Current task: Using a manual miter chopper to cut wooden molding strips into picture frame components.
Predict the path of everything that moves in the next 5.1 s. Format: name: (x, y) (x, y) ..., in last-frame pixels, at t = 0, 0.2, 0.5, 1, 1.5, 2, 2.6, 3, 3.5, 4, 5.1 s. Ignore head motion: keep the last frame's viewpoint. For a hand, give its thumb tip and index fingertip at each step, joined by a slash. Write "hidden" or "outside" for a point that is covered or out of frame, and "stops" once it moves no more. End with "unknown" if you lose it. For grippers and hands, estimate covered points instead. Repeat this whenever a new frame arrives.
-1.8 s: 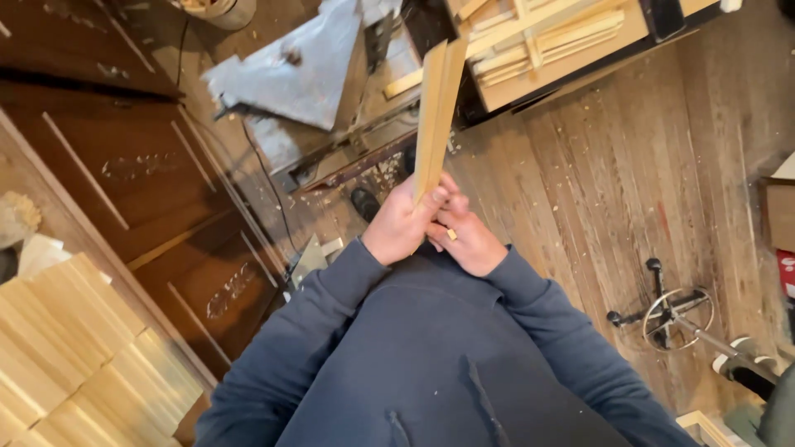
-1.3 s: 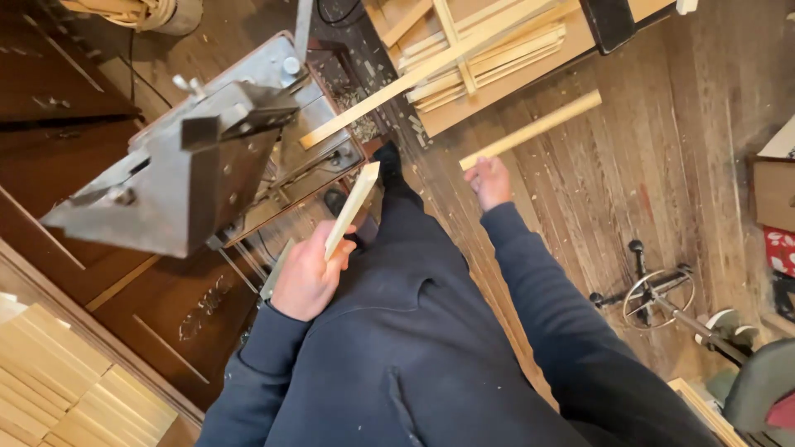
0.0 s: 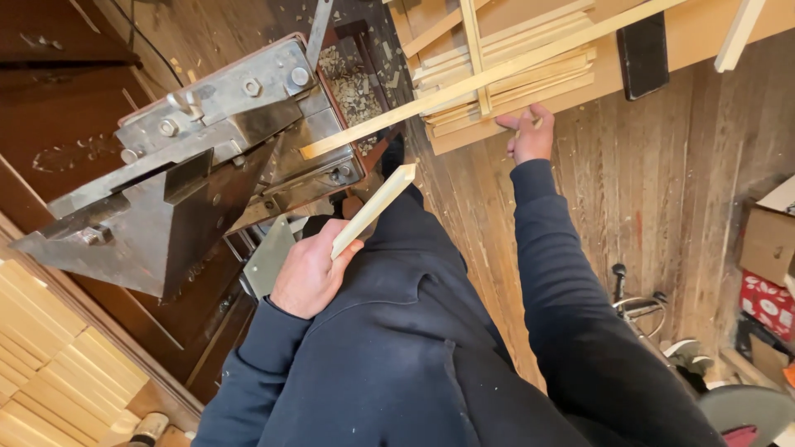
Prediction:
short mitered wooden molding: (360, 223) (357, 224) (369, 221) (331, 242) (300, 307) (308, 277) (363, 236) (366, 238) (337, 216) (333, 236) (346, 220)
long wooden molding strip: (509, 68) (509, 68) (509, 68) (509, 68) (509, 68) (509, 68) (509, 68) (509, 68) (562, 53) (561, 101) (566, 113)
small wooden stick: hidden hidden hidden hidden hidden (448, 140) (411, 183) (385, 213) (424, 118) (425, 178) hidden
left hand: (357, 246)/(352, 227) (356, 245)/(348, 227) (360, 249)/(350, 234) (315, 267)/(307, 236) (282, 328)/(280, 311) (290, 295)/(289, 288) (332, 239)/(334, 221) (348, 238)/(350, 227) (307, 234)/(312, 222) (294, 236)/(298, 220) (320, 219)/(313, 195)
right hand: (528, 111)/(531, 106) (516, 112)/(516, 114) (492, 95)/(492, 103) (442, 166)/(431, 170) (388, 221)/(374, 225) (437, 128)/(433, 101) (416, 123)/(408, 147) (368, 190)/(348, 206) (408, 110)/(407, 91) (401, 175)/(412, 169) (389, 185)/(389, 171)

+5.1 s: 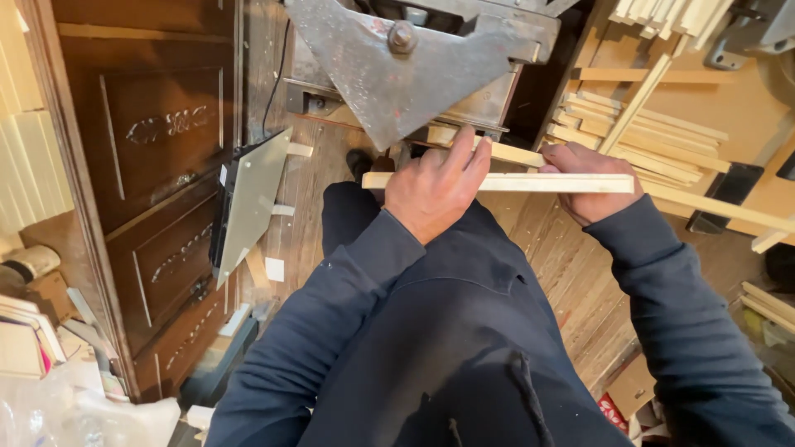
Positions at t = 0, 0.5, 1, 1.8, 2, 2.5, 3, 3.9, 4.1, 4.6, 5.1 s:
short mitered wooden molding: (499, 183) (494, 146) (507, 129) (536, 111) (546, 99) (375, 169) (379, 170) (466, 121) (467, 123) (466, 122) (460, 124)
long wooden molding strip: (658, 191) (671, 174) (682, 146) (687, 151) (688, 151) (672, 140) (678, 141) (689, 143) (693, 146) stops
left hand: (466, 166)/(481, 140) (462, 132)/(468, 106) (456, 141)/(452, 109) (456, 138)/(449, 111) (454, 133)/(446, 108) (446, 118)/(443, 104) (453, 122)/(448, 107) (440, 131)/(443, 130) (441, 131)/(442, 131) (441, 132)/(443, 134) (438, 129)/(435, 128)
right hand: (542, 171)/(544, 158) (551, 138)/(540, 130) (537, 125)/(536, 120) (520, 126)/(520, 125) (510, 125)/(508, 120) (492, 114)/(489, 108) (494, 111)/(494, 113) (494, 116)/(501, 127) (494, 116)/(498, 126) (500, 115)/(501, 123) (502, 116)/(503, 124)

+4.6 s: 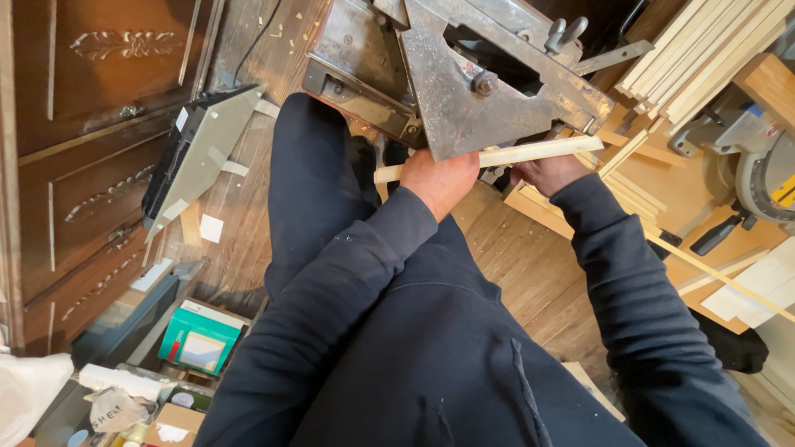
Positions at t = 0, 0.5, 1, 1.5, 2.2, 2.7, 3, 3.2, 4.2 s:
short mitered wooden molding: (491, 159) (485, 159) (481, 156) (483, 159) (477, 151) (442, 218) (231, 123) (188, 105) (286, 159)
long wooden molding strip: (665, 246) (661, 246) (658, 247) (660, 250) (662, 252) (636, 302) (609, 305) (540, 295) (500, 284)
small wooden stick: hidden hidden hidden hidden hidden hidden (513, 239) (459, 225) (380, 203)
left hand: (465, 160)/(464, 162) (463, 156)/(460, 154) (463, 152)/(458, 147) (465, 157)/(464, 153) (461, 148)/(459, 147) (430, 199)/(426, 191) (219, 150)/(213, 145) (190, 142)/(179, 135) (260, 152)/(270, 142)
right hand: (515, 159)/(511, 166) (516, 160)/(512, 167) (514, 159)/(514, 174) (519, 160)/(515, 168) (515, 153)/(517, 162) (526, 245)/(522, 241) (495, 229)/(499, 233) (437, 210)/(446, 223) (375, 198)/(367, 188)

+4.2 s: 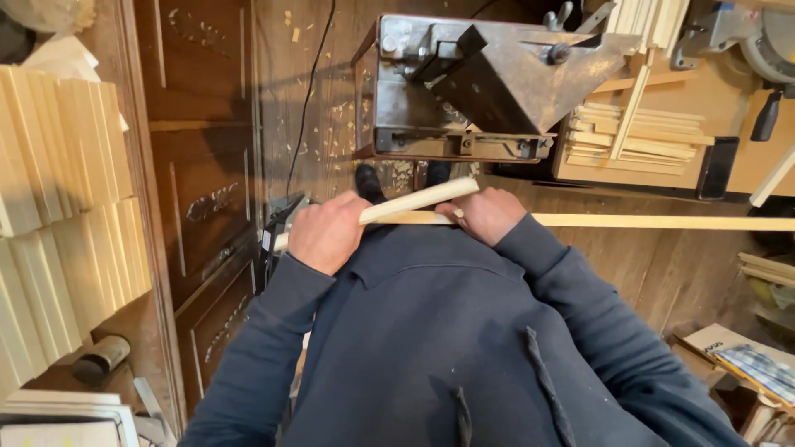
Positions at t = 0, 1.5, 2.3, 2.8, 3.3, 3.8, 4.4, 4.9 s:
short mitered wooden molding: (383, 211) (292, 85) (309, 123) (320, 125) (349, 116) (380, 113) (373, 113) (360, 119)
long wooden molding strip: (596, 221) (593, 125) (580, 126) (586, 129) (582, 127) (585, 123) (574, 122) (516, 130)
small wooden stick: (458, 214) (520, 144) (522, 139) (522, 139) (523, 137) (524, 135) (472, 192) (415, 142)
left hand: (363, 216)/(366, 205) (291, 120)/(287, 116) (336, 155)/(333, 146) (315, 145)/(332, 140) (350, 116)/(355, 109) (367, 115)/(383, 109) (350, 111)/(363, 105) (309, 126)/(300, 108)
right hand: (453, 211)/(441, 209) (527, 146)/(514, 138) (517, 142)/(510, 131) (515, 135)/(507, 125) (517, 135)/(510, 120) (516, 130)/(512, 118) (468, 175)/(457, 156) (405, 133)/(399, 119)

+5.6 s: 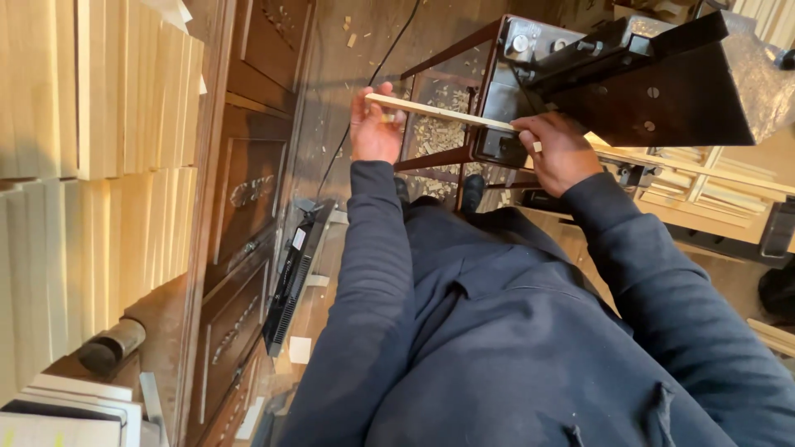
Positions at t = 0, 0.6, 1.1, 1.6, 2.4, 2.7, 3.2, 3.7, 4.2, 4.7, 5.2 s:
short mitered wooden molding: (470, 119) (468, 117) (469, 114) (487, 111) (521, 94) (537, 77) (496, 67) (497, 66) (500, 60) (498, 57) (491, 60)
long wooden molding strip: (621, 153) (609, 145) (616, 147) (656, 145) (750, 121) (781, 99) (779, 85) (793, 80) (791, 74) outside outside
small wooden stick: (537, 145) (535, 144) (541, 146) (548, 142) (558, 130) (572, 119) (557, 118) (559, 119) (564, 113) (565, 112) (559, 117)
thin wooden shim: hidden hidden hidden hidden (532, 77) (545, 65) (546, 81) (549, 81) stops
left hand: (372, 105)/(367, 92) (371, 105)/(367, 95) (371, 101)/(369, 92) (330, 120)/(330, 104) (529, 79)/(523, 69) (534, 60)/(538, 54) (530, 73)/(543, 64) (533, 74)/(538, 70) (532, 79)/(538, 78) (534, 79)/(542, 79) (527, 83)/(541, 75)
right hand: (523, 134)/(518, 125) (523, 131)/(518, 122) (528, 133)/(521, 122) (539, 129)/(540, 106) (559, 123)/(564, 110) (571, 101)/(583, 83) (556, 103)/(562, 74) (557, 104)/(562, 73) (560, 100)/(563, 67) (559, 99)/(562, 62) (553, 103)/(556, 69)

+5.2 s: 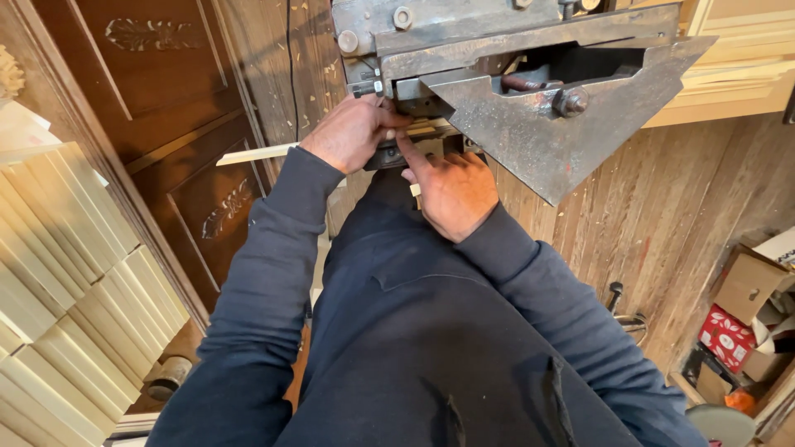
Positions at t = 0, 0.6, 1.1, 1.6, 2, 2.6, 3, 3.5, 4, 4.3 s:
short mitered wooden molding: (333, 143) (336, 144) (352, 154) (314, 178) (326, 168) (329, 168) (325, 167) (324, 170) (315, 164) (324, 164)
long wooden molding strip: (696, 84) (703, 94) (511, 162) (454, 207) (468, 203) (475, 202) (472, 194) (485, 187) (655, 124) (659, 118)
small wooden stick: (415, 190) (414, 166) (410, 178) (392, 197) (388, 200) (390, 198) (396, 192) (404, 186) (396, 189) hidden
left hand: (391, 135)/(406, 119) (393, 132)/(397, 120) (246, 175)/(231, 166) (227, 191)/(211, 172) (241, 168)/(233, 156) (242, 166)/(234, 156) (234, 172)/(227, 160) (337, 185)/(349, 171) (375, 155)/(376, 145) (379, 156)/(381, 144)
right hand: (407, 174)/(401, 135) (407, 163)/(419, 116) (402, 183)/(410, 140) (382, 202)/(391, 163) (382, 205)/(393, 168) (382, 202)/(394, 163) (384, 199)/(395, 160) (396, 187)/(406, 144) (396, 195)/(406, 140) (509, 193)/(503, 183)

